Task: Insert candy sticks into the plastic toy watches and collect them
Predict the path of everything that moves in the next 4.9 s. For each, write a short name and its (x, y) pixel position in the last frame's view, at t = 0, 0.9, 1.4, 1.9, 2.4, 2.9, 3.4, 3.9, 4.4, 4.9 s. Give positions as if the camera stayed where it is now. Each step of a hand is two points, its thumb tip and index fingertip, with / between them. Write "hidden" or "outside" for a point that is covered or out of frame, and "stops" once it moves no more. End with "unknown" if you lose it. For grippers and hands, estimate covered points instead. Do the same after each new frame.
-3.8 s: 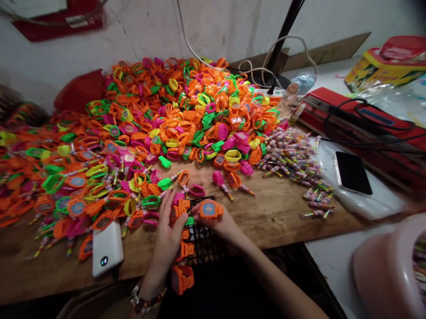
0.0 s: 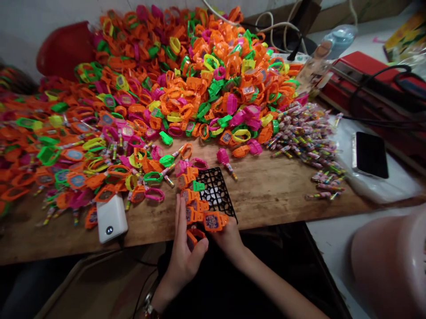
black plastic grid rack: (214, 197) (217, 204) (219, 203) (213, 205) (213, 207) (210, 211) (204, 211) (204, 212) (207, 211) (214, 205)
orange toy watch with candy stick: (199, 206) (200, 206) (201, 203) (198, 205) (198, 207) (194, 221) (187, 224) (185, 228) (188, 232) (195, 216)
orange toy watch with candy stick: (214, 222) (202, 223) (205, 224) (200, 223) (201, 226) (193, 243) (186, 247) (182, 252) (190, 257) (198, 237)
pink toy watch with candy stick: (222, 156) (222, 156) (236, 149) (203, 166) (196, 165) (194, 176) (193, 179) (192, 180) (189, 182) (194, 173)
pink toy watch with candy stick: (199, 164) (199, 164) (199, 164) (199, 164) (199, 164) (199, 164) (199, 164) (195, 158) (214, 154) (245, 144)
left hand: (204, 235)/(182, 199) (199, 220)/(186, 193) (200, 223)/(193, 198) (192, 165)/(194, 155) (195, 169)/(191, 155) (195, 182)/(183, 156) (194, 175)/(192, 160) (195, 177)/(196, 173) (191, 177)/(190, 174) (190, 168)/(193, 166)
right hand: (204, 221)/(197, 221) (202, 217)/(198, 218) (225, 164)/(223, 165) (198, 172)/(195, 166) (198, 177)/(190, 168) (196, 184)/(186, 182) (195, 188)/(184, 183) (194, 160)/(190, 153) (203, 163)/(199, 164) (224, 163)/(223, 162)

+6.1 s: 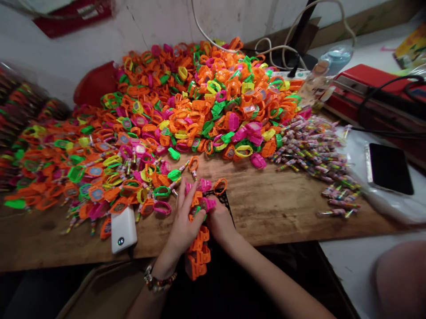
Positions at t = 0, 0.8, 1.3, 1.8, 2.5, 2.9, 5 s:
black plastic grid rack: (218, 217) (213, 223) (212, 221) (210, 218) (214, 223) (212, 222) (215, 202)
orange toy watch with candy stick: (202, 234) (201, 235) (199, 235) (199, 237) (196, 234) (198, 225) hidden
orange toy watch with candy stick: (203, 255) (201, 257) (198, 256) (197, 259) (194, 256) (197, 245) hidden
pink toy watch with candy stick: (204, 185) (203, 186) (205, 187) (203, 188) (205, 186) (205, 179) (201, 177)
pink toy watch with candy stick: (208, 204) (205, 204) (204, 203) (200, 205) (205, 206) hidden (208, 195)
orange toy watch with candy stick: (193, 164) (193, 164) (193, 164) (193, 164) (195, 163) (237, 201) hidden
left hand: (202, 207)/(199, 181) (203, 211)/(198, 183) (202, 214)/(200, 187) (196, 211)/(188, 186) (192, 202)/(196, 189) (208, 191)/(201, 177) (203, 217)/(206, 200)
right hand: (205, 207)/(200, 209) (206, 206)/(201, 211) (206, 208)/(201, 212) (203, 209)/(198, 212) (192, 174)/(196, 173) (214, 206)/(214, 201) (204, 226)/(196, 219)

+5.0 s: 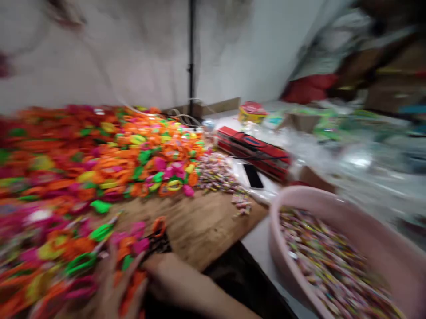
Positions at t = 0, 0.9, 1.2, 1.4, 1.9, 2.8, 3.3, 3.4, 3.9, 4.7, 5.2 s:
black plastic grid rack: (154, 253) (153, 282) (156, 277) (153, 258) (149, 241) (148, 244) (144, 244) (145, 248) (147, 243) (147, 240) (144, 243)
orange toy watch with candy stick: hidden (132, 285) (139, 281) (136, 263) (133, 246) (135, 253) (131, 250) (131, 251) (131, 247) (133, 247) (128, 244)
pink toy watch with candy stick: (136, 229) (125, 236) (131, 232) (132, 219) (130, 210) (128, 215) (123, 216) (124, 217) (128, 212) (127, 211) (123, 207)
pink toy watch with candy stick: (140, 245) (131, 252) (137, 249) (137, 234) (134, 223) (133, 228) (130, 228) (130, 229) (132, 225) (132, 223) (128, 220)
green toy watch with candy stick: (101, 232) (142, 202) (144, 224) (170, 204) (149, 256) (151, 254) (139, 265) (140, 266) (144, 262) (137, 261) (129, 254)
left hand: (142, 278)/(144, 255) (125, 286)/(134, 273) (132, 284)/(141, 273) (133, 261)/(139, 254) (126, 264)/(125, 248) (122, 283)/(120, 256) (128, 281)/(120, 255) (128, 279)/(117, 254) (135, 277)/(118, 250) (132, 275)/(116, 248) (115, 273)/(115, 249)
right hand: (142, 289)/(131, 286) (155, 214)/(153, 216) (152, 232)/(150, 231) (174, 211)/(176, 211) (136, 267)/(139, 263) (139, 263)/(144, 264) (135, 267)/(133, 277) (138, 265)/(132, 275) (151, 265)/(137, 261) (132, 269)/(148, 264) (146, 224)/(144, 230)

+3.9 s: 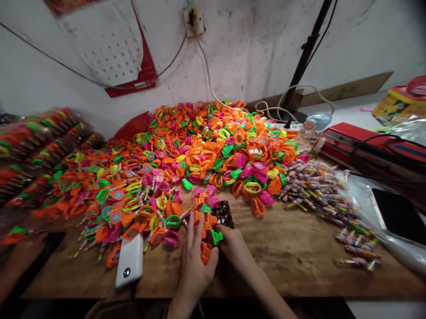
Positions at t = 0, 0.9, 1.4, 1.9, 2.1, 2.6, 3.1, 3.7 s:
black plastic grid rack: (222, 223) (221, 220) (217, 221) (214, 227) (218, 227) (223, 233) (226, 237) (226, 235)
orange toy watch with candy stick: (209, 220) (209, 220) (206, 215) (205, 227) (206, 230) (210, 231) (213, 232) (214, 223)
pink toy watch with candy stick: (210, 191) (209, 189) (206, 184) (203, 195) (204, 202) hidden hidden hidden
pink toy watch with candy stick: (212, 202) (212, 200) (208, 196) (207, 208) (208, 217) (211, 213) (213, 210) hidden
green toy watch with candy stick: (216, 237) (214, 234) (208, 225) (207, 238) (210, 245) (214, 247) (217, 248) (217, 238)
red plastic dustpan: (132, 127) (132, 127) (132, 127) (132, 127) (132, 127) (132, 127) (178, 187) (230, 175)
left hand: (210, 245)/(202, 217) (209, 242)/(201, 215) (198, 233)/(199, 215) (171, 198)/(164, 193) (104, 118)/(125, 118) unknown
right hand: (219, 241)/(209, 232) (210, 238)/(221, 241) (225, 207)/(220, 211) (206, 188)/(205, 192) (216, 193)/(213, 198) (243, 204)/(241, 213) (212, 174)/(214, 184) (304, 141)/(293, 142)

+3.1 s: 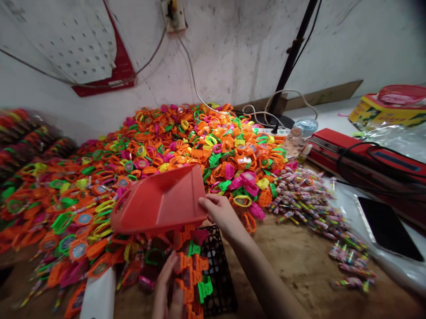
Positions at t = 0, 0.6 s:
black plastic grid rack: (216, 270) (214, 291)
green toy watch with candy stick: (205, 287) (203, 298)
red plastic dustpan: (163, 200) (220, 185)
left hand: (176, 278)/(174, 259) (172, 217)/(171, 218)
right hand: (197, 197)/(200, 207) (300, 158)/(287, 158)

